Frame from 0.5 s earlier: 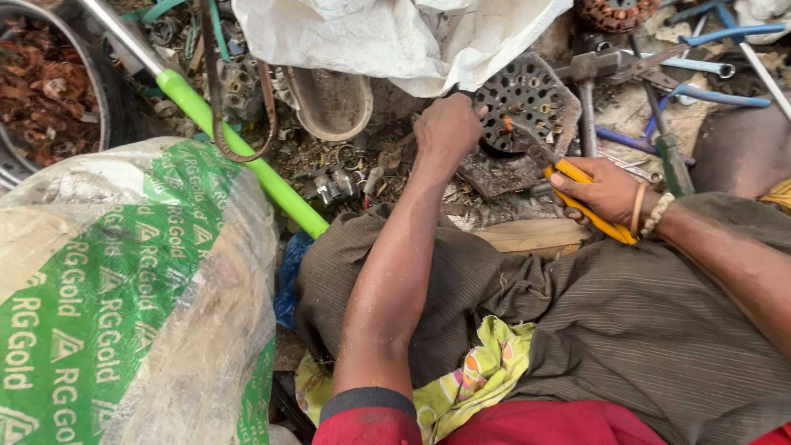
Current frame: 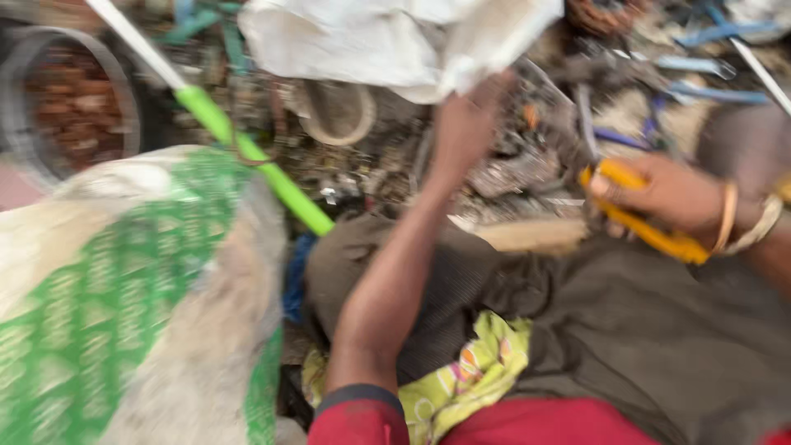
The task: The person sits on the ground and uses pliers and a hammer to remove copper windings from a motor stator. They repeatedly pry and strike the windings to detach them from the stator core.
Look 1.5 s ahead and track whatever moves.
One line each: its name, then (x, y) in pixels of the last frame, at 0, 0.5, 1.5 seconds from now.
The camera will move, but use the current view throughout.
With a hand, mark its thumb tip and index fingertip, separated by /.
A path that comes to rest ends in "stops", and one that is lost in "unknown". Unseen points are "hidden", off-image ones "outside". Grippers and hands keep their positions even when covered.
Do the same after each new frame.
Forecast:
yellow-handled pliers: (608, 185) (624, 161) (626, 110)
left hand: (508, 79)/(504, 82) outside/(42, 10) (520, 161)/(484, 80)
right hand: (588, 184)/(598, 203) (620, 153)/(608, 154) (616, 129)/(639, 81)

